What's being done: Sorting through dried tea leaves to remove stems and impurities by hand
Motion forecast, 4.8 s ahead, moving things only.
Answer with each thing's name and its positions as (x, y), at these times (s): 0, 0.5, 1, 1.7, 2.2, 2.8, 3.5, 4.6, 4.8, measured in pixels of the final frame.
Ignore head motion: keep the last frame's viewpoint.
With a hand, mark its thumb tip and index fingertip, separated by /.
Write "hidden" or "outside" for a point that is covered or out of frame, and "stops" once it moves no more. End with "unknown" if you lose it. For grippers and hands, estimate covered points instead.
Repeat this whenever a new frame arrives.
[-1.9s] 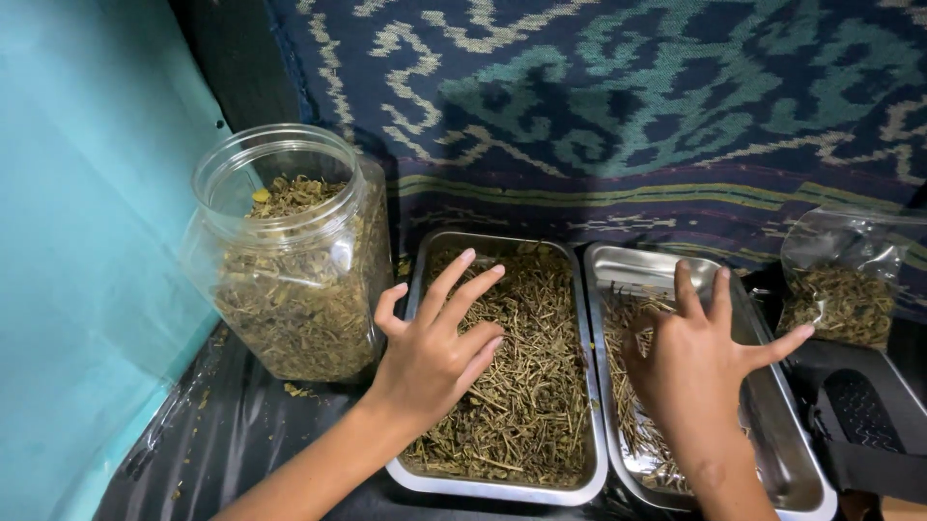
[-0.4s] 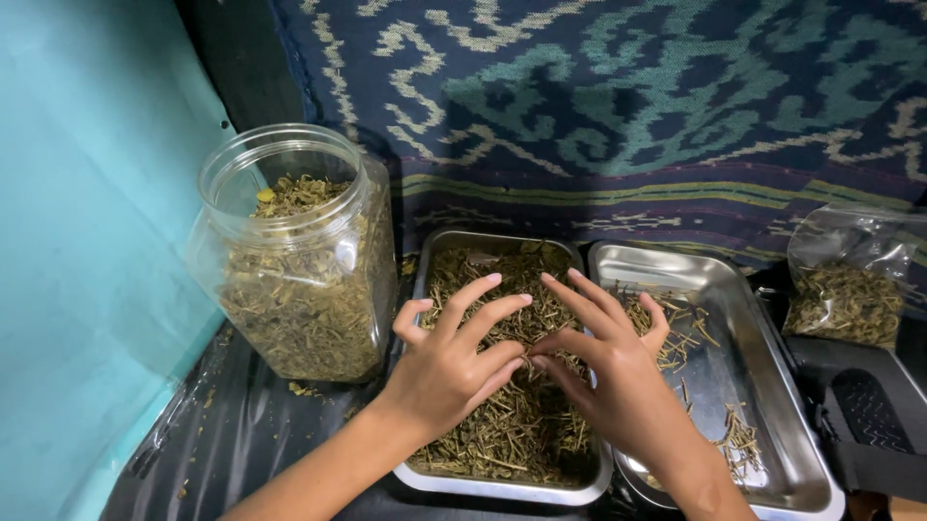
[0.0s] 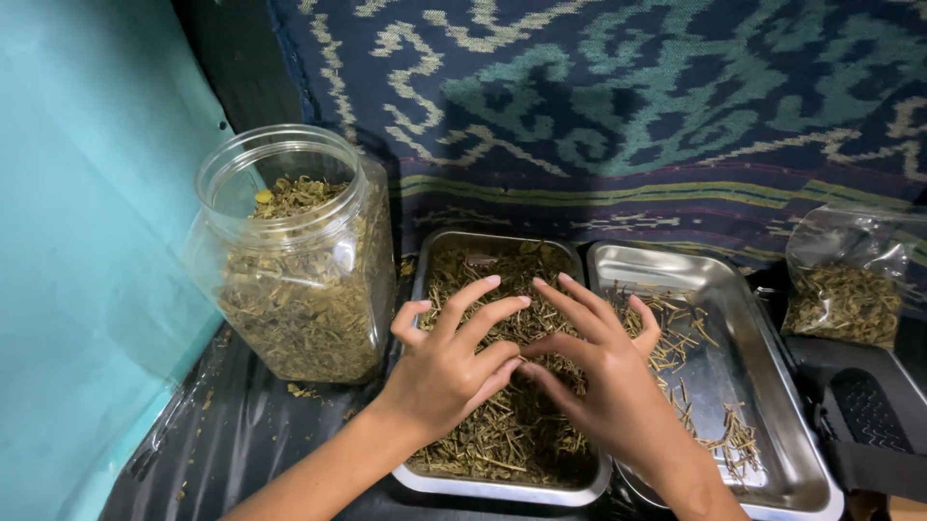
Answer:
thin dried tea stem: (520, 360) (601, 321) hidden hidden hidden hidden hidden hidden hidden
thin dried tea stem: hidden hidden hidden (526, 361) (527, 353) (581, 315) hidden hidden hidden
thin dried tea stem: hidden hidden hidden hidden hidden hidden hidden (534, 332) (558, 315)
left hand: (508, 356)/(501, 359) (503, 335)/(499, 343) (504, 338)/(501, 344) (522, 362)/(517, 351) (513, 351)/(509, 355) (511, 349)/(506, 355) (512, 352)/(507, 357) (513, 342)/(513, 334) (517, 318)/(520, 311)
right hand: (523, 371)/(521, 362) (615, 337)/(619, 323) (554, 366)/(549, 351) (533, 373)/(533, 363) (537, 368)/(536, 348) (587, 335)/(586, 319) (596, 342)/(590, 326) (547, 341)/(543, 329) (570, 327)/(567, 319)

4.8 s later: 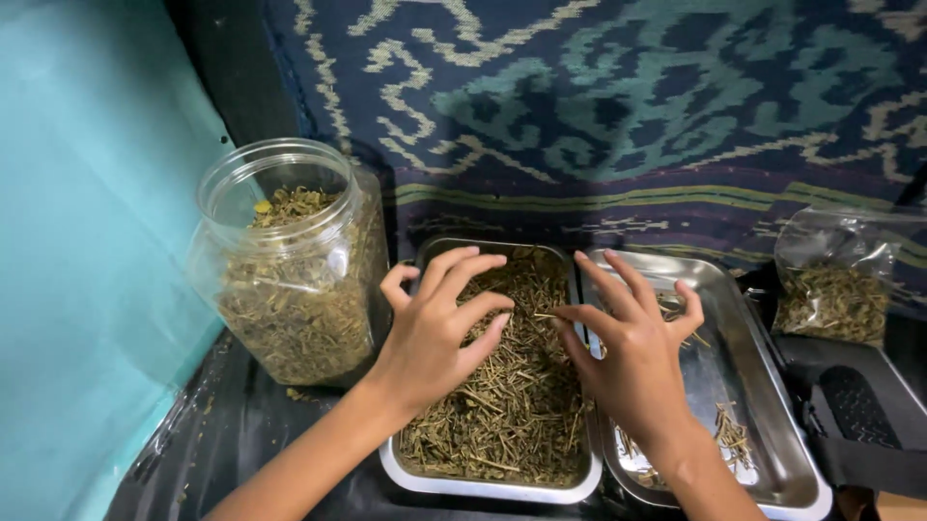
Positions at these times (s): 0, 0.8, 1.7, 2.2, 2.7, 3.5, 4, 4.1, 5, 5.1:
thin dried tea stem: (546, 316) (599, 310) hidden hidden hidden hidden hidden hidden hidden hidden
left hand: (506, 318)/(508, 311) (497, 322)/(496, 314) (495, 355)/(500, 352) (496, 350)/(492, 346) (507, 343)/(505, 329) (504, 366)/(499, 364) (535, 366)/(533, 365) (535, 365)/(533, 362) (523, 348)/(516, 349) (521, 346)/(515, 348)
right hand: (557, 327)/(554, 318) (611, 328)/(614, 322) (556, 325)/(552, 316) (539, 356)/(537, 339) (549, 356)/(547, 347) (550, 355)/(549, 353) (523, 380)/(521, 360) (526, 373)/(525, 371) (538, 362)/(535, 343) (531, 362)/(529, 347)

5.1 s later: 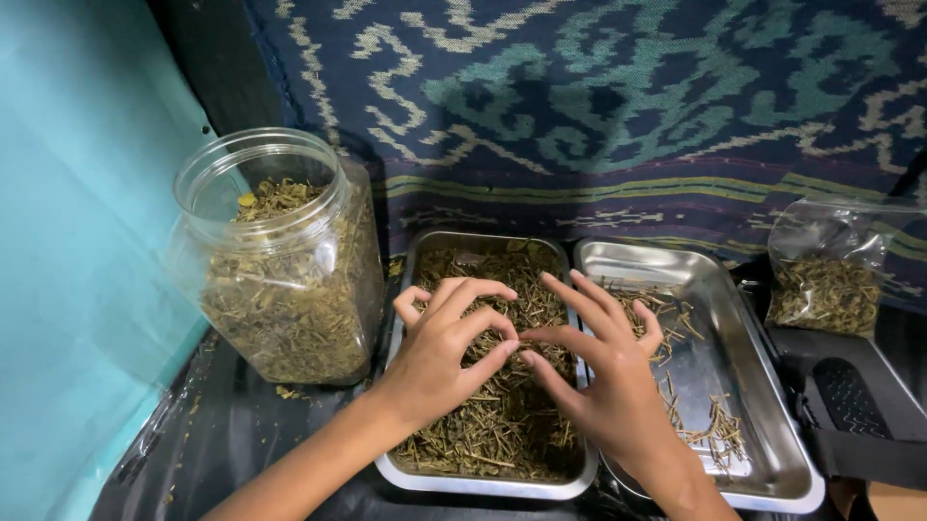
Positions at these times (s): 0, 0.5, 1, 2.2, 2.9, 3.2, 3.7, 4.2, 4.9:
left hand: (515, 342)/(509, 345) (500, 327)/(496, 323) (497, 330)/(496, 328) (502, 334)/(502, 329) (500, 337)/(500, 336) (501, 338)/(501, 335) (496, 334)/(501, 333) (497, 333)/(499, 329) (506, 353)/(499, 349)
right hand: (525, 358)/(523, 343) (581, 330)/(582, 315) (564, 347)/(574, 345) (577, 337)/(582, 326) (520, 370)/(519, 363) (513, 375)/(515, 348) (515, 368)/(518, 363) (556, 340)/(552, 340) (533, 363)/(523, 353)

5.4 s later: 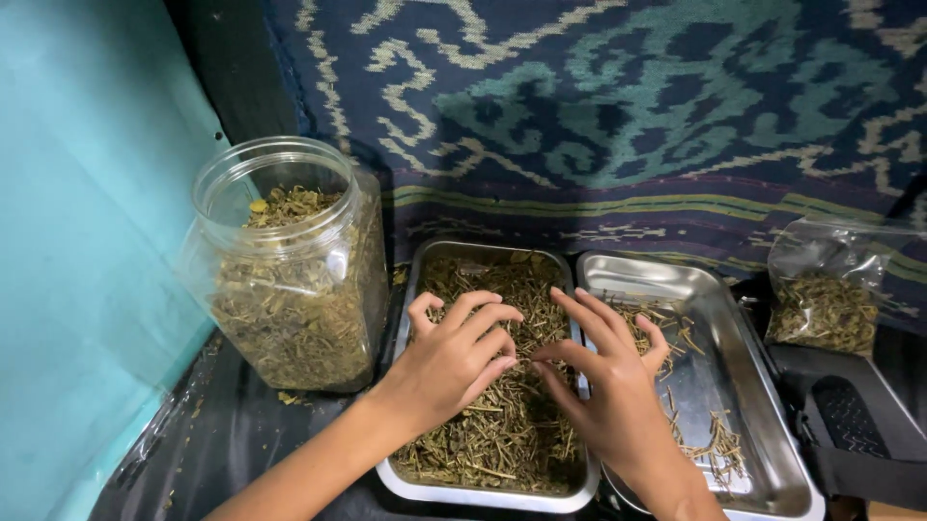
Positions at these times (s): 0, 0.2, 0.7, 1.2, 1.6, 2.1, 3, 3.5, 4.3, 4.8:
thin dried tea stem: (524, 362) (524, 363) (591, 319) hidden hidden hidden hidden hidden hidden hidden
left hand: (509, 359)/(502, 355) (510, 361)/(505, 354) (501, 338)/(496, 339) (497, 335)/(499, 332) (504, 348)/(509, 339) (515, 374)/(517, 360) (496, 337)/(496, 340) (496, 339)/(494, 343) (504, 342)/(502, 344) (497, 335)/(493, 343)
right hand: (540, 369)/(533, 368) (533, 371)/(532, 369) (598, 343)/(608, 326) (551, 388)/(552, 375) (531, 391)/(532, 383) (536, 369)/(537, 366) (622, 352)/(625, 336) (557, 368)/(554, 365) (590, 349)/(589, 328) (547, 378)/(539, 364)

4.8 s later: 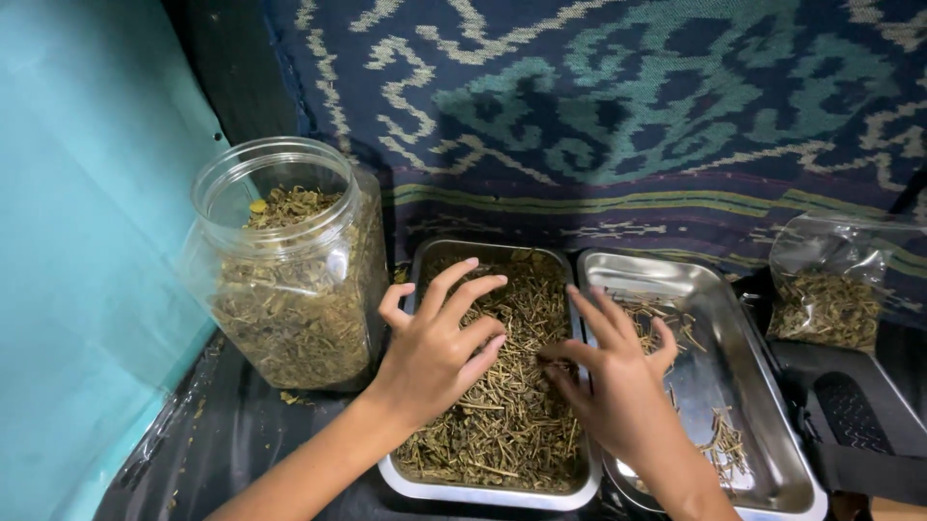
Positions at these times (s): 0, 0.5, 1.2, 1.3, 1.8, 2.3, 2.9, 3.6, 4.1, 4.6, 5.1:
left hand: (498, 333)/(494, 341) (520, 368)/(517, 348) (511, 359)/(503, 357) (511, 359)/(506, 357) (496, 334)/(495, 339) (501, 340)/(492, 346) (501, 340)/(492, 347) (511, 359)/(513, 342) (504, 355)/(501, 348) (509, 353)/(509, 342) (499, 335)/(493, 339)
right hand: (548, 376)/(541, 362) (551, 366)/(542, 365) (542, 366)/(537, 366) (545, 366)/(537, 365) (631, 339)/(634, 320) (515, 383)/(509, 352) (513, 388)/(511, 371) (531, 367)/(528, 358) (540, 358)/(533, 355) (550, 354)/(550, 341) (547, 388)/(550, 371)

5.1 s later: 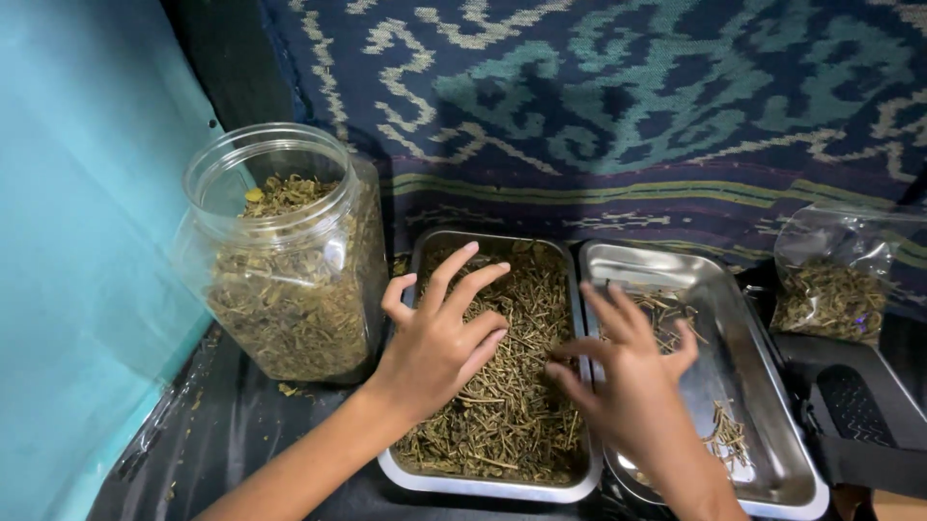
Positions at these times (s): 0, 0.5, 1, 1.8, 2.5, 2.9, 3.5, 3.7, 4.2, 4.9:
pale dried tea stem: hidden hidden hidden hidden hidden hidden (529, 351) (529, 344) (539, 334) (614, 309)
left hand: (500, 327)/(494, 331) (522, 365)/(517, 343) (533, 363)/(527, 340) (508, 320)/(501, 329) (498, 321)/(501, 326) (496, 328)/(499, 330) (518, 351)/(513, 345) (516, 342)/(512, 339) (512, 341)/(512, 332) (489, 329)/(488, 330)
right hand: (548, 380)/(551, 363) (535, 368)/(530, 361) (542, 362)/(538, 349) (635, 319)/(642, 316) (505, 390)/(509, 385) (507, 391)/(512, 391) (541, 361)/(534, 359) (545, 358)/(539, 333) (563, 349)/(563, 337) (631, 325)/(634, 324)

